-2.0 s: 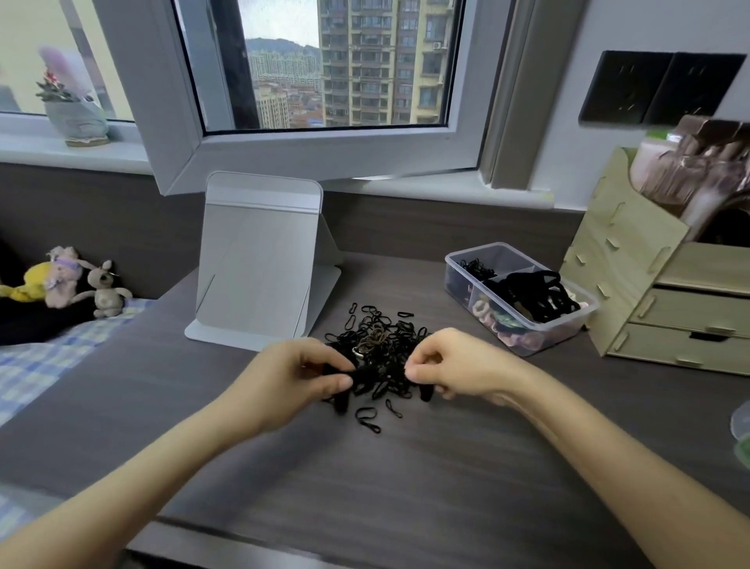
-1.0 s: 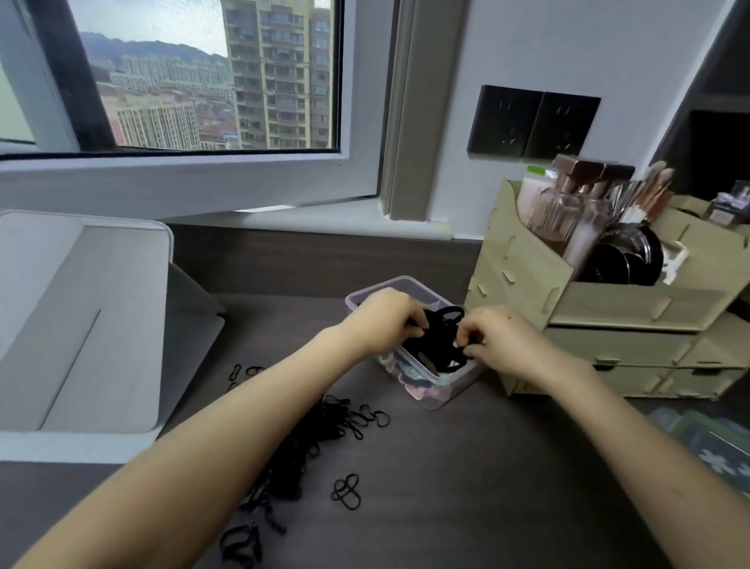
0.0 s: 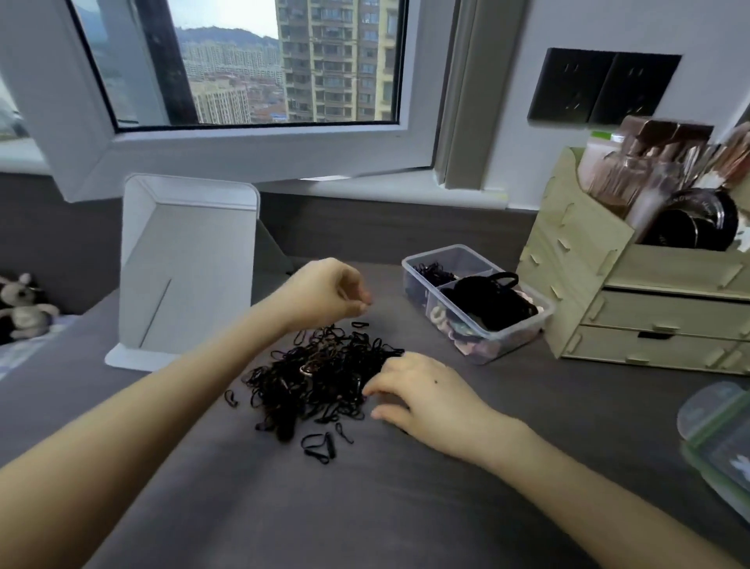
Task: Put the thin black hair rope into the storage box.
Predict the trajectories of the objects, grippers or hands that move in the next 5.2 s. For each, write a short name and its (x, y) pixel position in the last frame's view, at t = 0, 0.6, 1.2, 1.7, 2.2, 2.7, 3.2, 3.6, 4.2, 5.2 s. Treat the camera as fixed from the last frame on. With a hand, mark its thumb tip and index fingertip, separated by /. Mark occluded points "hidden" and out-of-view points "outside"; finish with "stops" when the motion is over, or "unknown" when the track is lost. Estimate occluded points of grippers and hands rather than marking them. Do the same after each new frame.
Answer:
clear plastic storage box: (475, 303) (475, 303) (475, 303) (469, 305) (459, 303) (456, 305) (458, 306) (448, 308) stops
bunch of thin black hair ties: (319, 375) (319, 375) (319, 375) (319, 375) (319, 375) (319, 375) (319, 375) (319, 375) (310, 382) (335, 364)
left hand: (368, 305)/(369, 306) (286, 400)/(274, 409) (373, 326)/(373, 328) (422, 253)/(412, 251) (387, 284)/(388, 282) (386, 289)/(388, 285) (388, 284)/(386, 289) (344, 290)/(345, 288) (316, 415)/(301, 345) (368, 388)/(342, 319)
right hand: (367, 401)/(356, 379) (360, 378)/(350, 362) (460, 303)/(456, 294) (500, 320)/(499, 324) (508, 268)/(490, 255) (451, 291)/(440, 283) (461, 275)/(459, 253) (402, 372)/(395, 320) (309, 411)/(315, 351) (408, 273)/(417, 277)

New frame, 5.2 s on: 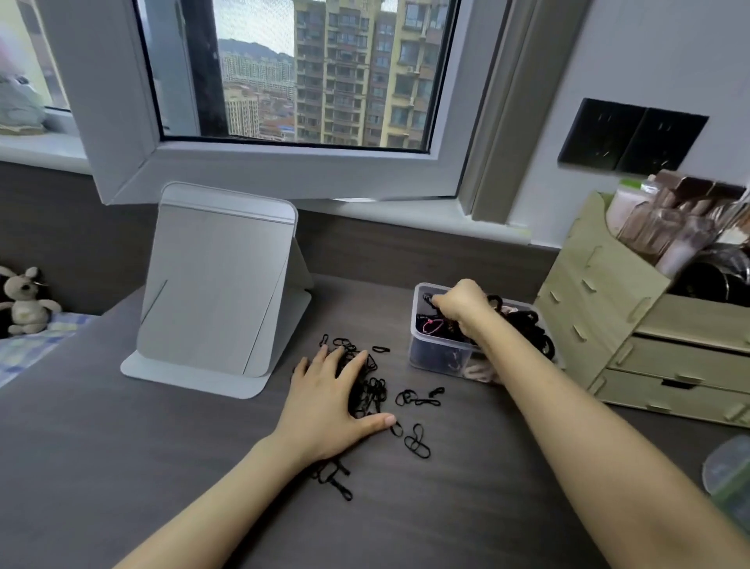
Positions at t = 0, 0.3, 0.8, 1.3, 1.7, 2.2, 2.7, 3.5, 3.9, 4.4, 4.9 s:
bunch of thin black hair ties: (363, 391) (364, 387) (367, 401) (351, 382) (346, 365) (429, 305) (462, 304) (440, 323) stops
left hand: (397, 419)/(367, 342) (385, 402)/(373, 356) (376, 371)/(364, 381) (364, 306)/(351, 339) (352, 284)/(350, 304) (404, 260)/(409, 276) (456, 286)/(471, 287) (425, 276)/(447, 279) (429, 298)/(448, 287) (404, 280)/(427, 263) (405, 274)/(419, 274)
right hand: (432, 300)/(440, 305) (431, 284)/(439, 303) (461, 254)/(452, 281) (370, 439)/(383, 365) (358, 406)/(351, 393) (452, 297)/(452, 299) (466, 292)/(469, 293) (459, 282)/(457, 288) (459, 332)/(456, 308) (456, 273)/(449, 270) (443, 272)/(442, 271)

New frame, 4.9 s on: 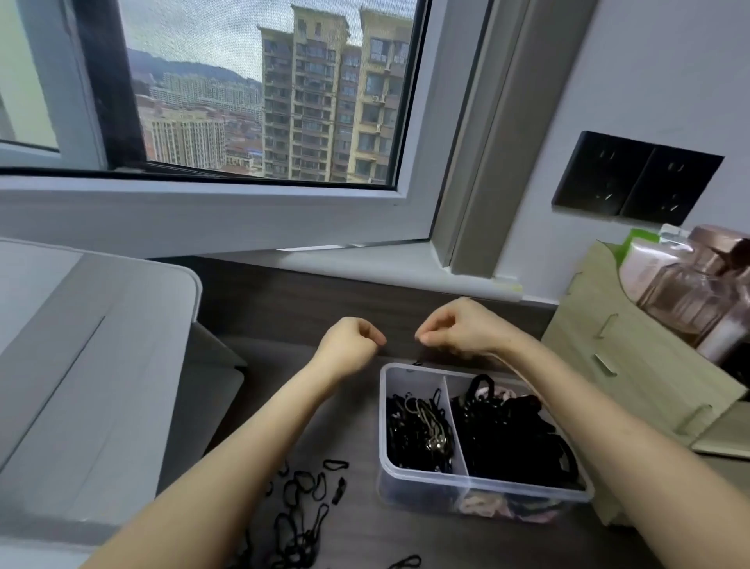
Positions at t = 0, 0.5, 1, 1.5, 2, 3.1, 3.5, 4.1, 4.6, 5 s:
left hand: (369, 344)/(388, 344) (364, 353)/(381, 353) (315, 382)/(340, 379) (301, 497)/(317, 468) (346, 564)/outside outside/(264, 567) outside outside outside outside
right hand: (418, 341)/(417, 341) (427, 363)/(422, 372) (402, 379)/(386, 381) (294, 544)/(295, 480) (425, 563)/(408, 541) outside (420, 410)/(434, 473) (417, 360)/(435, 394) outside (450, 513)/(448, 522)

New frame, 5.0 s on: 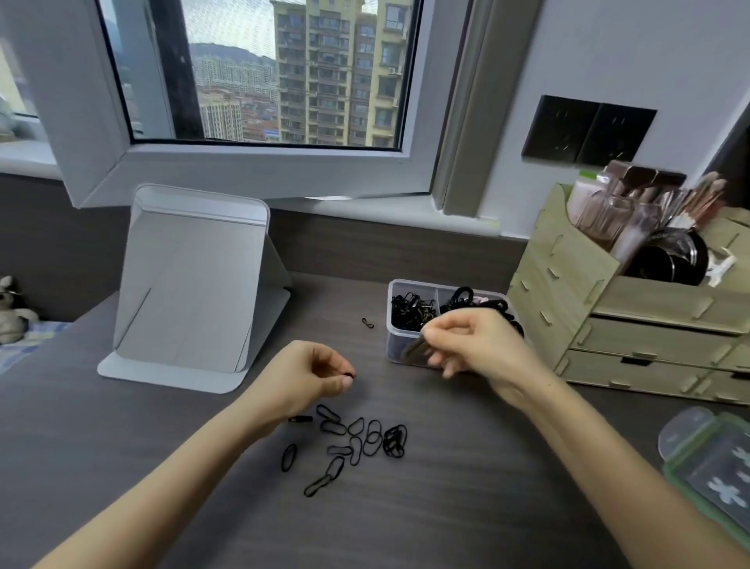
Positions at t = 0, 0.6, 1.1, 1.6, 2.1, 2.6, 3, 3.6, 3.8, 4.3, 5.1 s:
left hand: (351, 379)/(353, 376) (332, 377)/(336, 376) (304, 405)/(308, 385) (332, 461)/(315, 410) (320, 427)/(318, 394) (366, 443)/(349, 401) (348, 420)/(353, 403) (290, 389)/(299, 386) (272, 382)/(281, 378) (267, 398)/(274, 395) (406, 288)/(411, 288)
right hand: (425, 336)/(423, 337) (435, 288)/(444, 291) (405, 327)/(405, 316) (327, 452)/(324, 394) (341, 415)/(333, 417) (427, 296)/(423, 299) (413, 288)/(417, 292) (331, 433)/(319, 367) (317, 430)/(305, 404) (310, 444)/(301, 440) (429, 301)/(423, 308)

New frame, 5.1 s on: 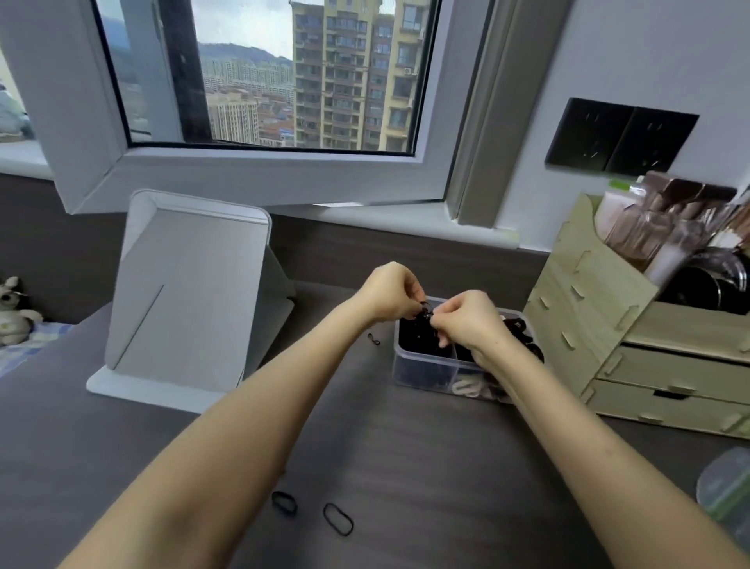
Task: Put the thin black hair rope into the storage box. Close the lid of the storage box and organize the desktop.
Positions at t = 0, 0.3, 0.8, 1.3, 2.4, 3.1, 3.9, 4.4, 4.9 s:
clear plastic storage box: (463, 355) (463, 355) (463, 355) (463, 355) (463, 355) (470, 351) (433, 433) stops
green-rimmed lid with flower print: (727, 493) (727, 493) (727, 493) (727, 493) (727, 493) (727, 493) (727, 493) outside (638, 428)
left hand: (416, 305)/(421, 305) (412, 305)/(432, 300) (309, 315)/(327, 317) (268, 491)/(284, 431) (391, 317)/(400, 327) (398, 304)/(408, 286) (358, 364)/(344, 349) (371, 381)/(377, 369) (371, 313)/(375, 302)
right hand: (440, 321)/(433, 328) (445, 313)/(439, 328) (353, 372)/(352, 355) (331, 397)/(312, 391) (444, 317)/(437, 310) (548, 360)/(552, 365) (609, 458)/(638, 458) outside (722, 319)/outside

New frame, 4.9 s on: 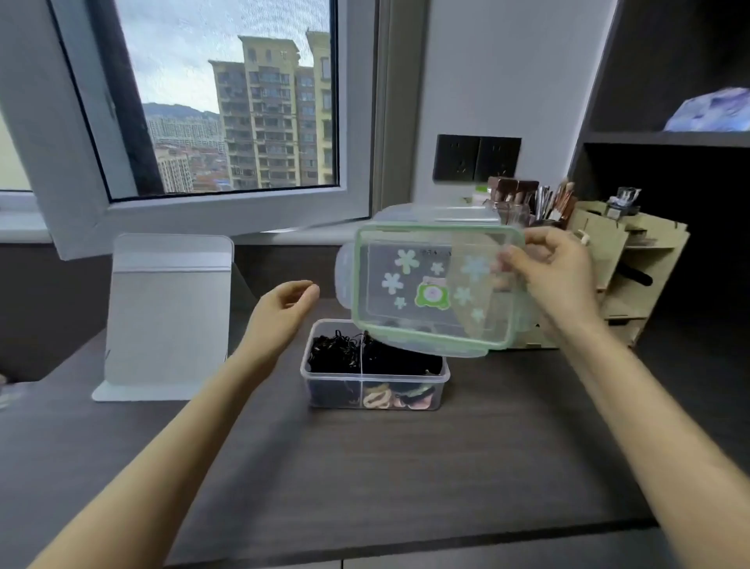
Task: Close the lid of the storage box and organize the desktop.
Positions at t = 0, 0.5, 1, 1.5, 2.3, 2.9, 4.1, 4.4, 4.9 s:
clear plastic storage box: (375, 370) (375, 370) (375, 370) (375, 370) (371, 366) (371, 367) (364, 388) (359, 393) (378, 334)
green-rimmed lid with flower print: (434, 285) (381, 340) (374, 343) (373, 340) (374, 343) (375, 344) (364, 368) (360, 372) (379, 316)
left hand: (317, 288)/(320, 284) (296, 342)/(296, 348) (296, 345)/(300, 351) (294, 339)/(294, 349) (306, 319)/(291, 332) (305, 346)/(302, 328) (333, 357)/(291, 397) (325, 355)/(303, 391) (314, 282)/(306, 305)
right hand: (501, 247)/(506, 239) (424, 319)/(433, 328) (418, 317)/(428, 331) (417, 309)/(427, 323) (417, 316)/(432, 322) (417, 330)/(445, 346) (393, 352)/(430, 381) (391, 363)/(422, 397) (384, 334)/(380, 358)

